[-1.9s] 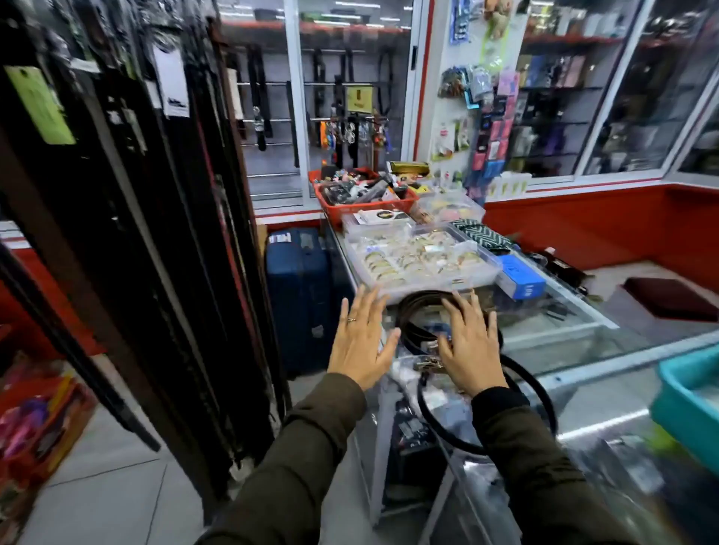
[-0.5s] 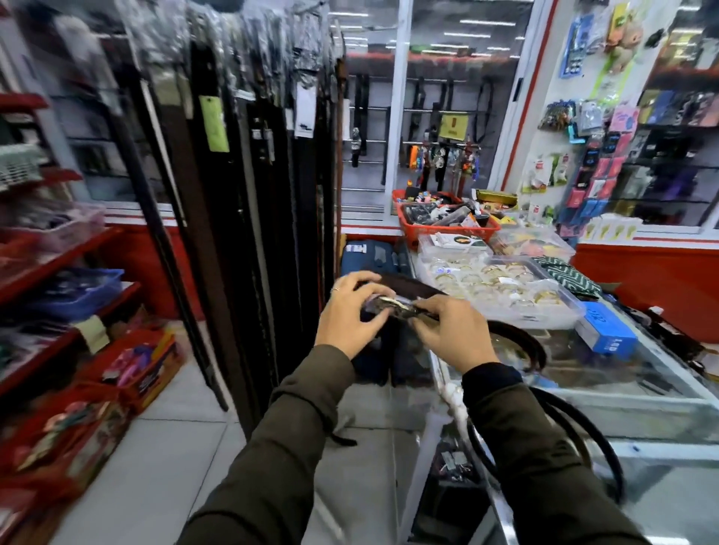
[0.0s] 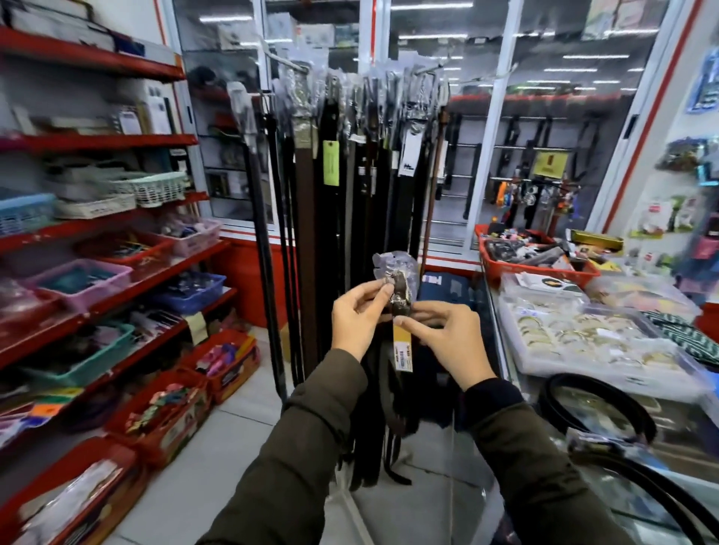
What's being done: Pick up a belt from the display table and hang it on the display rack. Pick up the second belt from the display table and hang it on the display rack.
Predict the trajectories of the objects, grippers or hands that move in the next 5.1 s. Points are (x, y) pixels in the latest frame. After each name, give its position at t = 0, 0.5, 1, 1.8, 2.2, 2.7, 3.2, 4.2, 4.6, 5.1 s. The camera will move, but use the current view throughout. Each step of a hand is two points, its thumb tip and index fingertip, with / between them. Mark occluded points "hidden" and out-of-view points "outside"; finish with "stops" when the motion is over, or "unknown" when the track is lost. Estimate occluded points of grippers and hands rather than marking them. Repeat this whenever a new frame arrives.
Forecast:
dark belt with wrapped buckle and yellow tag: (393, 376) (322, 305) (267, 226) (272, 216) (284, 227) stops
dark belt with silver buckle and yellow-white tag: (640, 500) (640, 500) (640, 500) (640, 500) (640, 500) (640, 500) (640, 500) (646, 519) (625, 518) (467, 469)
left hand: (387, 290)/(387, 284) (308, 197)/(308, 186) (251, 84)/(251, 81) (261, 86)/(262, 85) (276, 119)/(261, 89) (385, 246)/(377, 214) (495, 358)/(493, 326) outside (535, 482)/(550, 477) (445, 377)/(454, 380)
right hand: (397, 321)/(407, 308) (328, 211)/(327, 199) (275, 95)/(279, 92) (281, 96)/(282, 95) (323, 125)/(315, 111) (412, 236)/(418, 207) (526, 359)/(534, 333) outside (573, 544)/(577, 526) (456, 393)/(460, 385)

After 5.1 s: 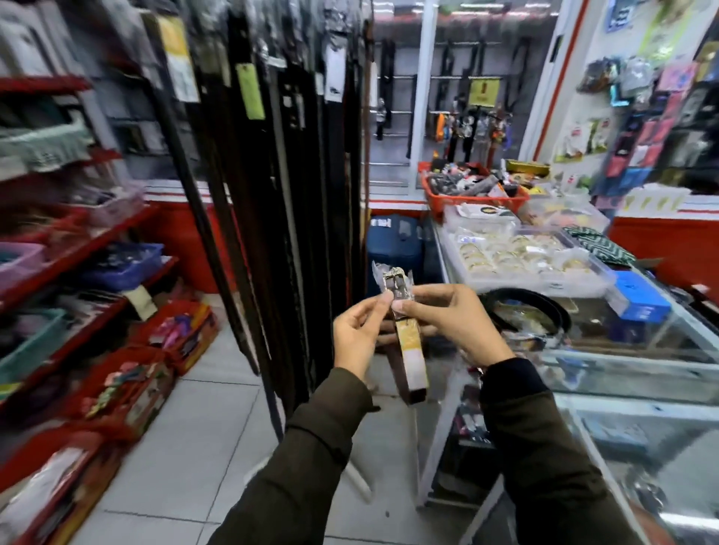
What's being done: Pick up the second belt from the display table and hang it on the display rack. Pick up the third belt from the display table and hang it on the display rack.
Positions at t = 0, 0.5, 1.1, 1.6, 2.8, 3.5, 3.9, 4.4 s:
dark belt with silver buckle and yellow-white tag: (404, 365) (259, 333) (145, 203) (187, 140) (212, 170) stops
left hand: (386, 298)/(395, 300) (247, 216)/(256, 248) (88, 19)/(111, 31) outside (273, 156)/(264, 120) (444, 276)/(443, 254) (511, 331)/(504, 306) (494, 330)/(495, 322)
right hand: (396, 308)/(399, 301) (261, 237)/(263, 210) (115, 17)/outside outside (300, 157)/(303, 135) (471, 284)/(477, 269) (530, 345)/(526, 314) (518, 339)/(512, 337)

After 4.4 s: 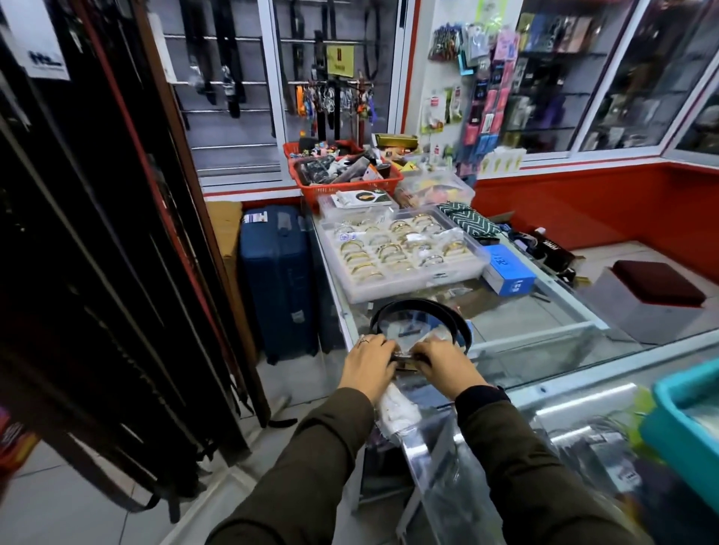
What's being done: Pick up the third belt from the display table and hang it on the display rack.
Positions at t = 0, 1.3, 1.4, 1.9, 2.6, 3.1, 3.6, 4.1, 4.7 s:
black belt with wrapped buckle and tan tag: (419, 331) (233, 384) (234, 371) (149, 266) (138, 162) (105, 152) stops
left hand: (394, 357)/(394, 346) (183, 275)/(177, 268) (161, 257)/(150, 246) (14, 90)/(17, 72) outside outside outside outside outside
right hand: (420, 361)/(414, 358) (196, 292)/(206, 283) (191, 290)/(193, 268) (85, 112)/(101, 96) outside outside outside outside outside

